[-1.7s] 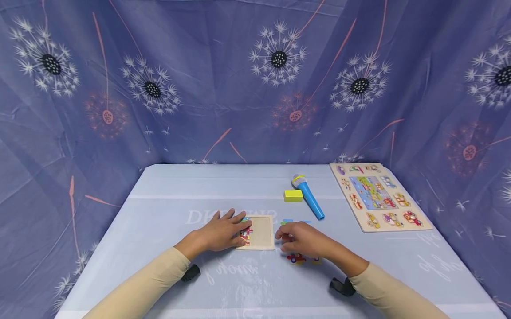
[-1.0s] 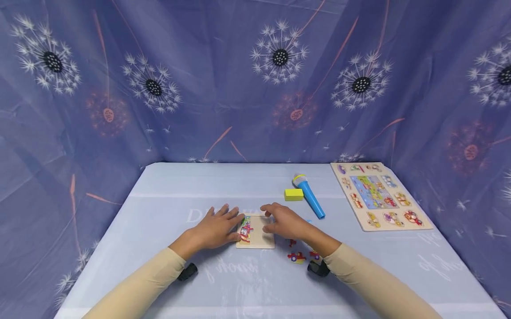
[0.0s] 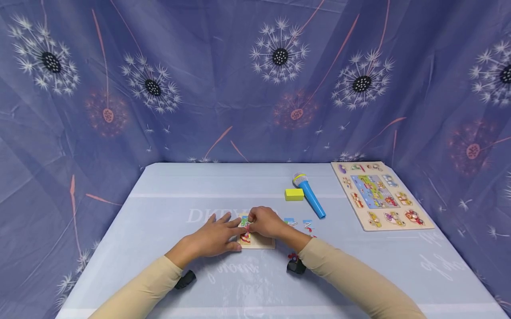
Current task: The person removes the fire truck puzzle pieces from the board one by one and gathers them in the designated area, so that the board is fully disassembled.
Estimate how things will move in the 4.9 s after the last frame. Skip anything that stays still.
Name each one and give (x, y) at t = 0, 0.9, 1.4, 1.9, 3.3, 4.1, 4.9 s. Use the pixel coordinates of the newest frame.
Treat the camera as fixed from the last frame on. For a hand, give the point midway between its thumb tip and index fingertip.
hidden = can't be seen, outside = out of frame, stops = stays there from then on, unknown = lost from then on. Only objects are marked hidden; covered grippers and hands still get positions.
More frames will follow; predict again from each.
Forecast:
small square wooden puzzle board: (256, 231) (256, 231) (256, 231) (256, 231) hidden (241, 230) (241, 230)
green and blue puzzle piece: (245, 220) (247, 220) (247, 219) (263, 212) (271, 219) hidden (271, 219)
red and white fire truck window puzzle piece: (248, 229) (248, 229) (248, 229) (248, 229) (248, 229) (248, 229) (233, 230)
right hand: (249, 228) (246, 224) (249, 224) (264, 215) (272, 223) (243, 228) (233, 234)

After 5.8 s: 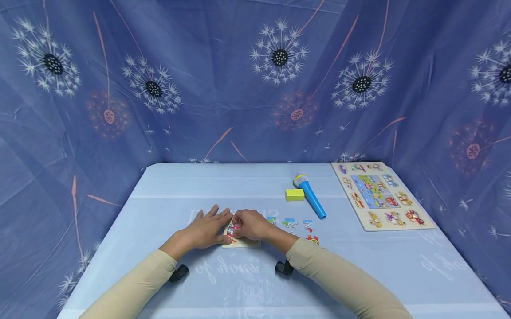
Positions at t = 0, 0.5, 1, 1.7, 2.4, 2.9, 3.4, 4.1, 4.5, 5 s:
red and white fire truck window puzzle piece: (232, 229) (240, 226) (275, 220) (274, 234) stops
red and tan fire truck corner puzzle piece: (231, 240) (231, 240) (231, 240) (231, 240) (231, 240) (229, 239) (227, 237) (230, 237) (233, 237) (266, 238)
right hand: (233, 234) (242, 230) (275, 225) (275, 240) (236, 237) (230, 242) (232, 240) (232, 241) (235, 240) (270, 241)

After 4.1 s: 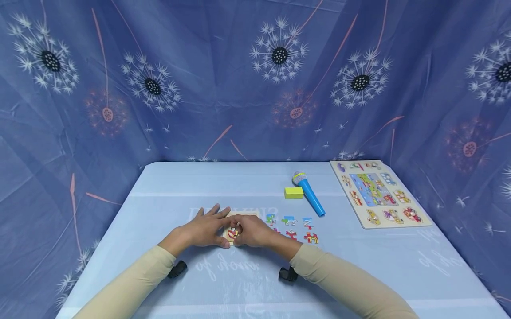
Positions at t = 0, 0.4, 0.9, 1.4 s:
red and tan fire truck corner puzzle piece: (233, 233) (236, 233) (269, 234) hidden
right hand: (232, 239) (235, 238) (270, 239) unknown

